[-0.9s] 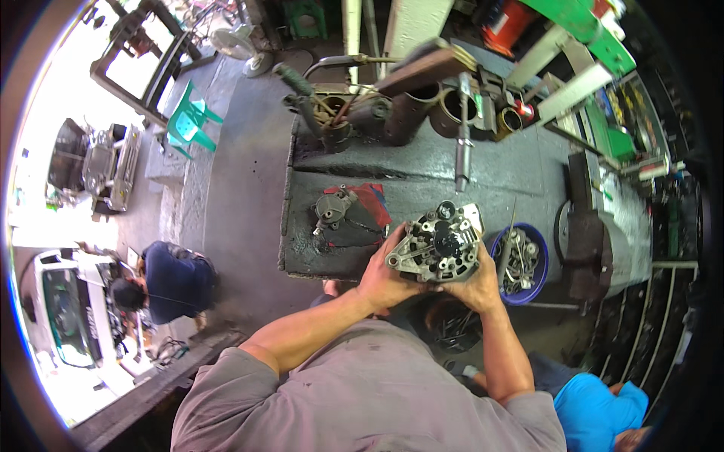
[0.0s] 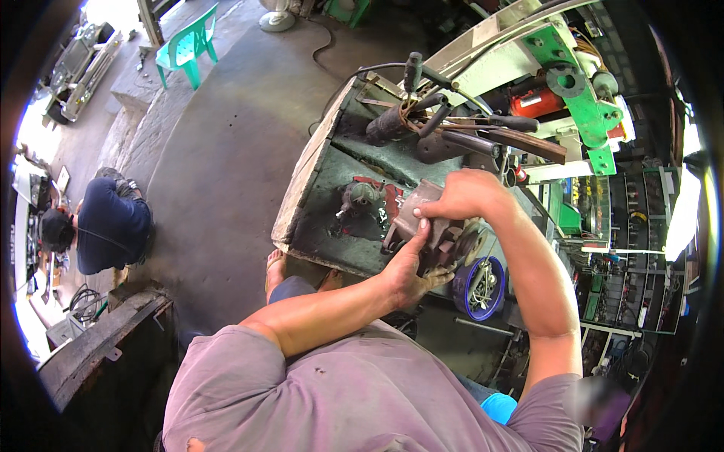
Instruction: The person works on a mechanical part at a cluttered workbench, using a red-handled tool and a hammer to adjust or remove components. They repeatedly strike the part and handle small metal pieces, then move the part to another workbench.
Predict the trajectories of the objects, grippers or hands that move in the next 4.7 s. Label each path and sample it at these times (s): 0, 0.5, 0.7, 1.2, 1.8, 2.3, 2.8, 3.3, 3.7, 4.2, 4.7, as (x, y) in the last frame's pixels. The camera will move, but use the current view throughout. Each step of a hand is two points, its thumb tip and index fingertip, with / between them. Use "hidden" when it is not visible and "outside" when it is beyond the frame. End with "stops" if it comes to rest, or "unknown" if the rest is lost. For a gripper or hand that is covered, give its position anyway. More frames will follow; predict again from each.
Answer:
silver alternator: (436, 232) (436, 235) (434, 237) (433, 241) (433, 240) (455, 239) (456, 262) stops
small grey metal pump housing: (358, 199) (358, 199) (358, 199) (358, 199) (358, 199) (358, 199) (358, 199) (366, 201) (348, 178) (376, 213) (375, 207)
left hand: (421, 219)/(445, 228) (408, 218)/(433, 230) (404, 218)/(428, 233) (406, 216)/(429, 231) (411, 218)/(434, 234) (442, 272)/(427, 246) (415, 285)/(435, 236) (362, 221)/(372, 181) (351, 180)/(342, 158) (364, 223)/(382, 198) (363, 217)/(381, 193)
right hand: (421, 216)/(458, 202) (409, 217)/(437, 203) (408, 217)/(428, 202) (404, 216)/(421, 201) (412, 216)/(436, 206) (446, 267)/(474, 241) (430, 291)/(465, 266) (436, 305)/(444, 301) (388, 300)/(394, 287) (376, 298)/(382, 286) (383, 317)/(389, 305)

